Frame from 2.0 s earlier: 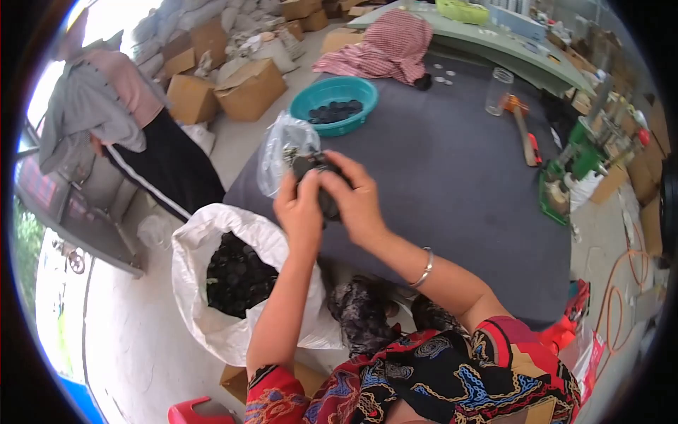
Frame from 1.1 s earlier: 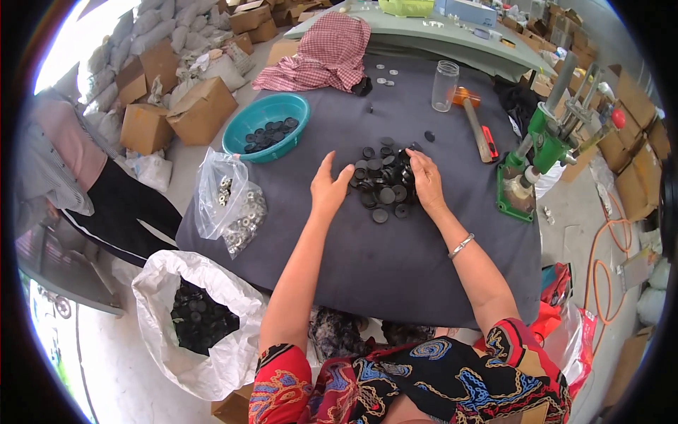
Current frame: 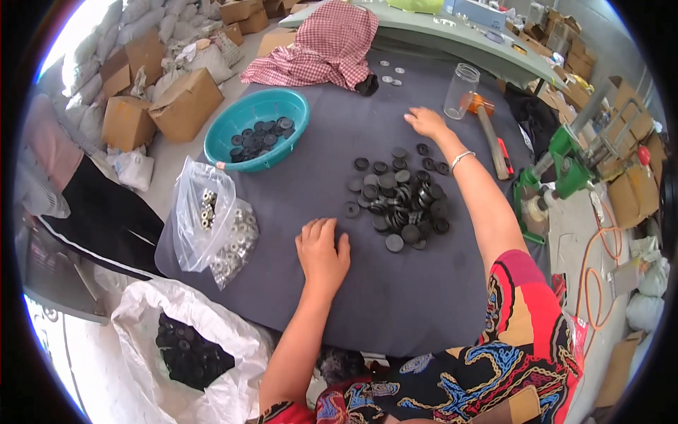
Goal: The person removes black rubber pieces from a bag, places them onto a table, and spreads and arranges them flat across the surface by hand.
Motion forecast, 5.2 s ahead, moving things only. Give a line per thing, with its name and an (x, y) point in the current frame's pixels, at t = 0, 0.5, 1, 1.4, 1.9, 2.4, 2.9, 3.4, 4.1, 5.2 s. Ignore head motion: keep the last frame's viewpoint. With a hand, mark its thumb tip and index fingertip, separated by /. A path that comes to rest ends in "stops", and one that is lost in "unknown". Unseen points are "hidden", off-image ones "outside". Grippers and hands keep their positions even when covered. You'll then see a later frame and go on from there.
handful of black rubber discs: (403, 199) (403, 199) (403, 199) (403, 199) (403, 199) (403, 199) (403, 199) (391, 211) (384, 215) (401, 217)
handful of black rubber discs: hidden hidden hidden (188, 314) (170, 336) (256, 254) (368, 191) (367, 194) (362, 213) hidden
left hand: (343, 237)/(334, 221) (318, 275)/(311, 262) (170, 306)/(163, 300) (191, 311)/(181, 307) (160, 337)/(154, 329) (247, 249)/(230, 232) (355, 200)/(345, 183) (382, 224)/(374, 198) (327, 244)/(314, 218) (279, 279)/(269, 271)
right hand: (407, 118)/(410, 111) (322, 243)/(310, 224) (211, 347)/(203, 317) (205, 328)/(200, 300) (171, 345)/(167, 326) (255, 265)/(257, 232) (374, 204)/(380, 174) (378, 206)/(376, 182) (411, 233)/(408, 202) (301, 222)/(301, 213)

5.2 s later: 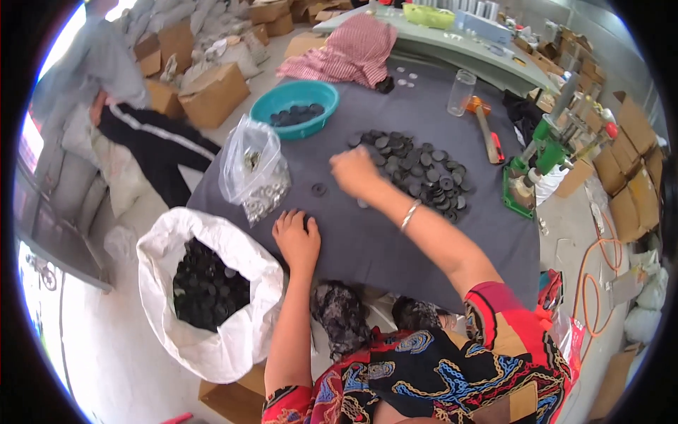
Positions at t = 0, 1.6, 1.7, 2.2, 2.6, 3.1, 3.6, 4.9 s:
right hand: (336, 177)/(335, 172) (346, 186)/(342, 180) (348, 191)/(344, 185) (348, 192)/(339, 187) (372, 215)/(371, 208) (371, 230)/(370, 224) (373, 210)/(367, 200) (384, 185)/(384, 185)

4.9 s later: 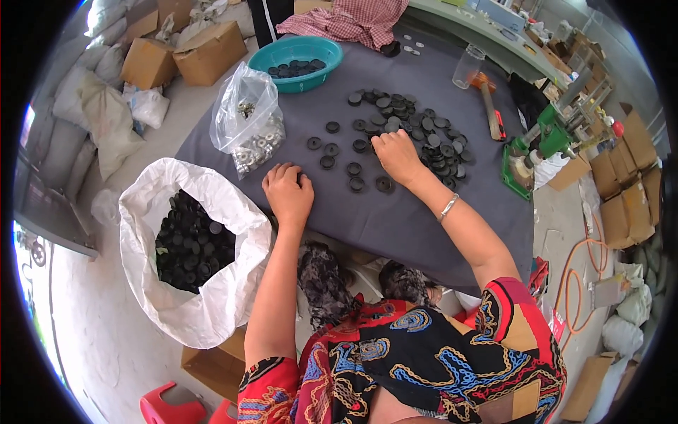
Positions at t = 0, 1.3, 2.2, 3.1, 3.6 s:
right hand: (377, 148)/(377, 148) (362, 137)/(368, 131) (336, 121)/(340, 118) (314, 153)/(321, 130) (353, 108)/(349, 105)

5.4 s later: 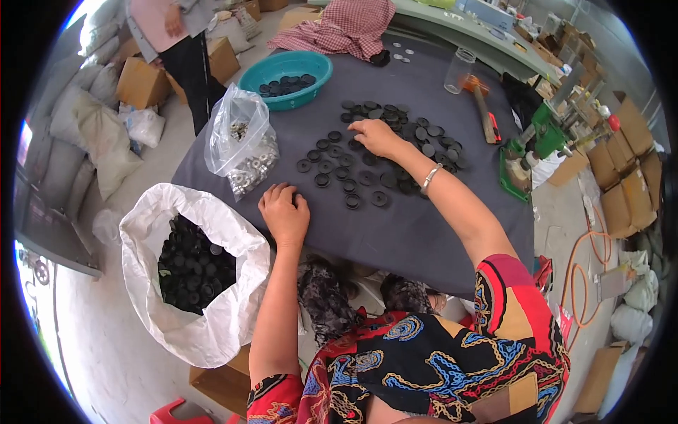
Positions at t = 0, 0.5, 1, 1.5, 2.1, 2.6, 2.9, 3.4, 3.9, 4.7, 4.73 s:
left hand: (295, 197)/(292, 191) (295, 197)/(291, 190) (300, 197)/(296, 190) (314, 189)/(309, 188) (290, 197)/(285, 190) (303, 203)/(298, 196) (299, 197)/(294, 189) (298, 198)/(294, 191) (299, 196)/(294, 190) (290, 194)/(287, 188) (291, 195)/(287, 188)
right hand: (355, 137)/(352, 129) (378, 157)/(371, 146) (356, 129)/(356, 126) (366, 117)/(362, 110) (320, 135)/(325, 132) (357, 120)/(357, 119) (351, 117)/(350, 117) (338, 128)/(334, 125) (345, 125)/(337, 118) (405, 156)/(402, 149) (402, 157)/(398, 149)

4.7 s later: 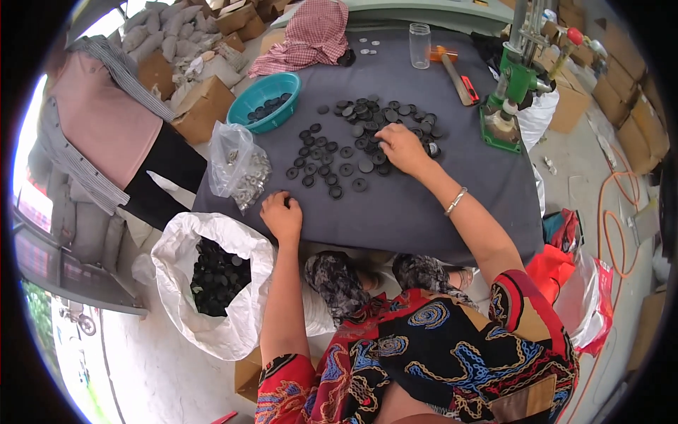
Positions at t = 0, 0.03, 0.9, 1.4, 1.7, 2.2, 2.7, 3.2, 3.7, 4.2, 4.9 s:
right hand: (384, 141)/(379, 135) (380, 143)/(376, 137) (369, 172)/(361, 164) (385, 194)/(386, 179) (368, 198)/(365, 172) (348, 195)/(348, 171) (365, 182)/(362, 164) (374, 169)/(365, 157) (392, 161)/(382, 149) (412, 182)/(404, 167) (388, 200)/(384, 183)

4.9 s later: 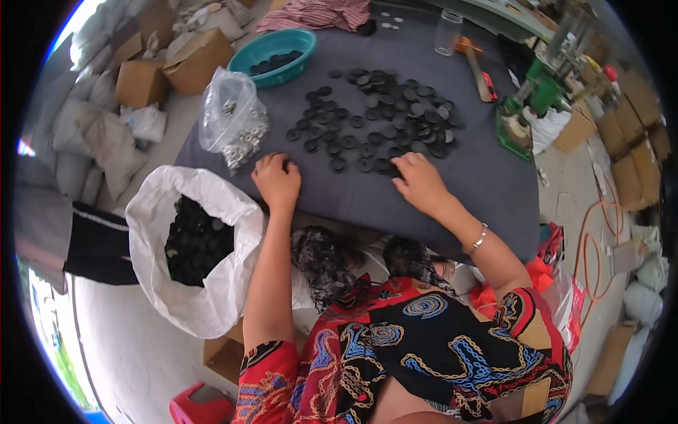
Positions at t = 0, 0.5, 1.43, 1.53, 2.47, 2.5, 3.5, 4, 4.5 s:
left hand: (289, 165)/(286, 160) (292, 168)/(289, 162) (293, 163)/(291, 158) (292, 165)/(290, 159) (297, 162)/(294, 157) (297, 162)/(294, 157) (466, 285)/(463, 279) (493, 260)/(490, 268) (484, 277)/(482, 277)
right hand: (396, 182)/(395, 163) (409, 165)/(403, 159) (400, 144)/(397, 139) (398, 150)/(395, 147) (389, 135)/(382, 131) (391, 134)/(383, 128) (396, 112)/(390, 103) (385, 111)/(378, 107) (353, 104)/(339, 101)

